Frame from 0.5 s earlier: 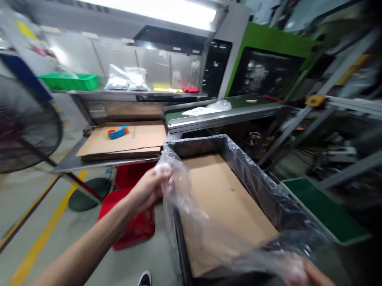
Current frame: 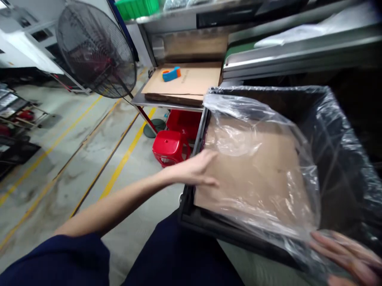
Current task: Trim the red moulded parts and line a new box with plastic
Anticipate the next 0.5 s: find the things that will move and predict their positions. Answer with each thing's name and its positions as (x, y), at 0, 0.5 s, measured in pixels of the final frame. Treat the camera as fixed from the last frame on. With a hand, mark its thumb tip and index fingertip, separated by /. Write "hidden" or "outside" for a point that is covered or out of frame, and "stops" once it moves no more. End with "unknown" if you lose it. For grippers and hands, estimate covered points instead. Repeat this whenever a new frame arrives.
clear plastic liner bag: (266, 163) (256, 159)
left hand: (221, 187)/(225, 161) (216, 208)/(215, 209)

